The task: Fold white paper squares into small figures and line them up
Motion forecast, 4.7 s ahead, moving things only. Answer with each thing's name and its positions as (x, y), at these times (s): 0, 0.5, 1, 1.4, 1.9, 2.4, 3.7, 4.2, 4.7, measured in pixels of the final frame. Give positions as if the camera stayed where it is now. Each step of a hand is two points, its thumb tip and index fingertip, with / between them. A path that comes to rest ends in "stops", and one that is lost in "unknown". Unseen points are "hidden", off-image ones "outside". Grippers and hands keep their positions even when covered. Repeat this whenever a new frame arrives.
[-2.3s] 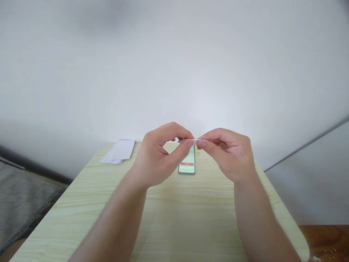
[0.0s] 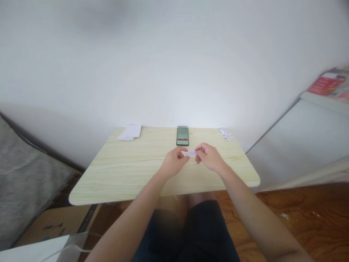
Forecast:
small folded white paper figure: (190, 154) (234, 144) (233, 143) (232, 142) stops
white paper square: (133, 131) (133, 131) (133, 131) (133, 131) (133, 131) (133, 130) (133, 132) (142, 137) (146, 137)
left hand: (188, 157)/(187, 153) (171, 151)/(171, 150) (170, 146)/(170, 146) (167, 146)/(168, 145) (138, 134)/(135, 134) (139, 134)/(135, 136) (131, 133)/(129, 132) (144, 135)/(144, 137) (147, 136)/(147, 139)
right hand: (199, 152)/(197, 152) (232, 142)/(232, 142) unknown

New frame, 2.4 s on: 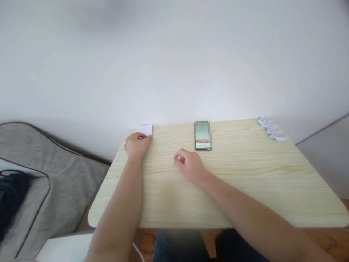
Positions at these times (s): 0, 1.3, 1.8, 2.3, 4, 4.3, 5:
white paper square: (144, 132) (144, 135) (151, 144) (157, 144) (172, 148) (193, 150) (210, 154)
left hand: (151, 137)/(147, 138) (141, 136)/(140, 135) (153, 142)/(154, 143) (156, 142)/(158, 145) (167, 140)/(170, 141) (192, 144)/(191, 142) (196, 151)/(201, 149)
right hand: (177, 161)/(175, 160) (177, 161)/(175, 161) (158, 128)/(160, 138) (155, 137)/(162, 141) (179, 147)/(184, 144) (200, 150)/(204, 144) (217, 147)/(215, 146)

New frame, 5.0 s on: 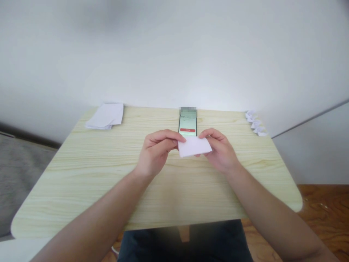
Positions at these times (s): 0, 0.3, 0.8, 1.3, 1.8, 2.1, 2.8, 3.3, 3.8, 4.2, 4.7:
white paper square: (194, 146) (186, 157) (187, 144) (184, 141) (185, 141) (188, 142) (191, 146) (191, 143) (200, 36) (180, 19) (188, 38)
left hand: (178, 142)/(184, 139) (185, 141)/(184, 150) (183, 137)/(181, 143) (177, 131)/(177, 135) (178, 132)/(177, 136) (182, 136)/(180, 140) (186, 141)/(184, 138) (184, 139)/(181, 137) (181, 57)/(171, 50) unknown
right hand: (203, 139)/(201, 138) (197, 146)/(193, 147) (202, 134)/(194, 139) (197, 142)/(192, 141) (194, 146)/(191, 142) (196, 141)/(194, 141) (197, 144)/(197, 142) (199, 139)/(198, 135) (232, 31)/(221, 50) (224, 10)/(212, 27) (237, 16)/(222, 11)

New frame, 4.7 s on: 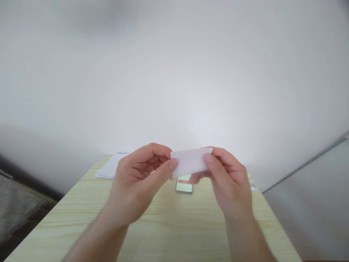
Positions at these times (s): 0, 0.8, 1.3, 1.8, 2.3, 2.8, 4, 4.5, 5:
white paper square: (191, 162) (192, 168) (192, 171) (194, 165) (192, 157) (192, 153) (189, 156) (189, 166) (188, 164)
left hand: (176, 163)/(174, 160) (178, 169)/(179, 156) (179, 170)/(179, 162) (176, 161)/(179, 154) (184, 162)/(183, 169) (181, 160)/(178, 167) (186, 171)/(184, 177) (186, 166)/(183, 175) (187, 163)/(188, 165)
right hand: (209, 157)/(204, 153) (209, 159)/(205, 150) (208, 160)/(202, 150) (209, 156)/(208, 153) (204, 156)/(205, 155) (199, 161)/(202, 153) (203, 157)/(203, 160) (198, 162)/(196, 165) (197, 163)/(198, 161)

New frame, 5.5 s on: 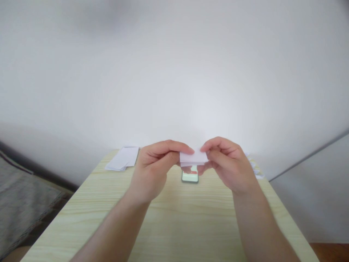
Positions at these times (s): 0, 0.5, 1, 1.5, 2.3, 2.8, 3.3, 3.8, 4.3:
white paper square: (194, 157) (192, 153) (193, 150) (193, 155) (194, 158) (193, 159) (193, 159) (192, 160) (195, 157)
left hand: (181, 154)/(191, 152) (180, 153)/(191, 151) (181, 154)/(190, 156) (191, 157)/(192, 157) (190, 161)/(191, 158) (187, 161)/(190, 158) (188, 159)/(190, 158) (188, 159)/(185, 160) (191, 154)/(189, 157)
right hand: (206, 151)/(203, 151) (201, 153)/(199, 142) (203, 151)/(200, 150) (198, 157)/(199, 158) (197, 159)/(196, 159) (197, 159)/(196, 158) (199, 158)/(198, 159) (198, 157)/(198, 159) (200, 151)/(202, 156)

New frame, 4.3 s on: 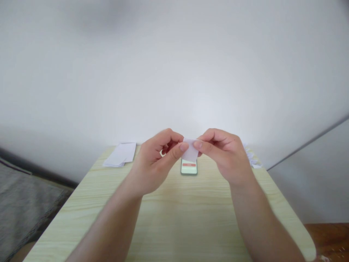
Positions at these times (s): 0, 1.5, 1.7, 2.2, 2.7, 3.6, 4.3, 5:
white paper square: (190, 150) (189, 144) (190, 142) (191, 141) (189, 139) (189, 140) (183, 158) (183, 212)
left hand: (187, 147)/(184, 150) (183, 146)/(176, 159) (183, 147)/(176, 158) (182, 148)/(179, 157) (181, 148)/(178, 156) (182, 148)/(180, 157) (182, 153)/(187, 152) (177, 212)/(182, 205)
right hand: (196, 144)/(198, 148) (192, 146)/(195, 158) (194, 143)/(196, 152) (199, 140)/(202, 132) (197, 142)/(199, 130) (195, 142)/(191, 134) (192, 165)/(185, 167) (193, 223)/(185, 226)

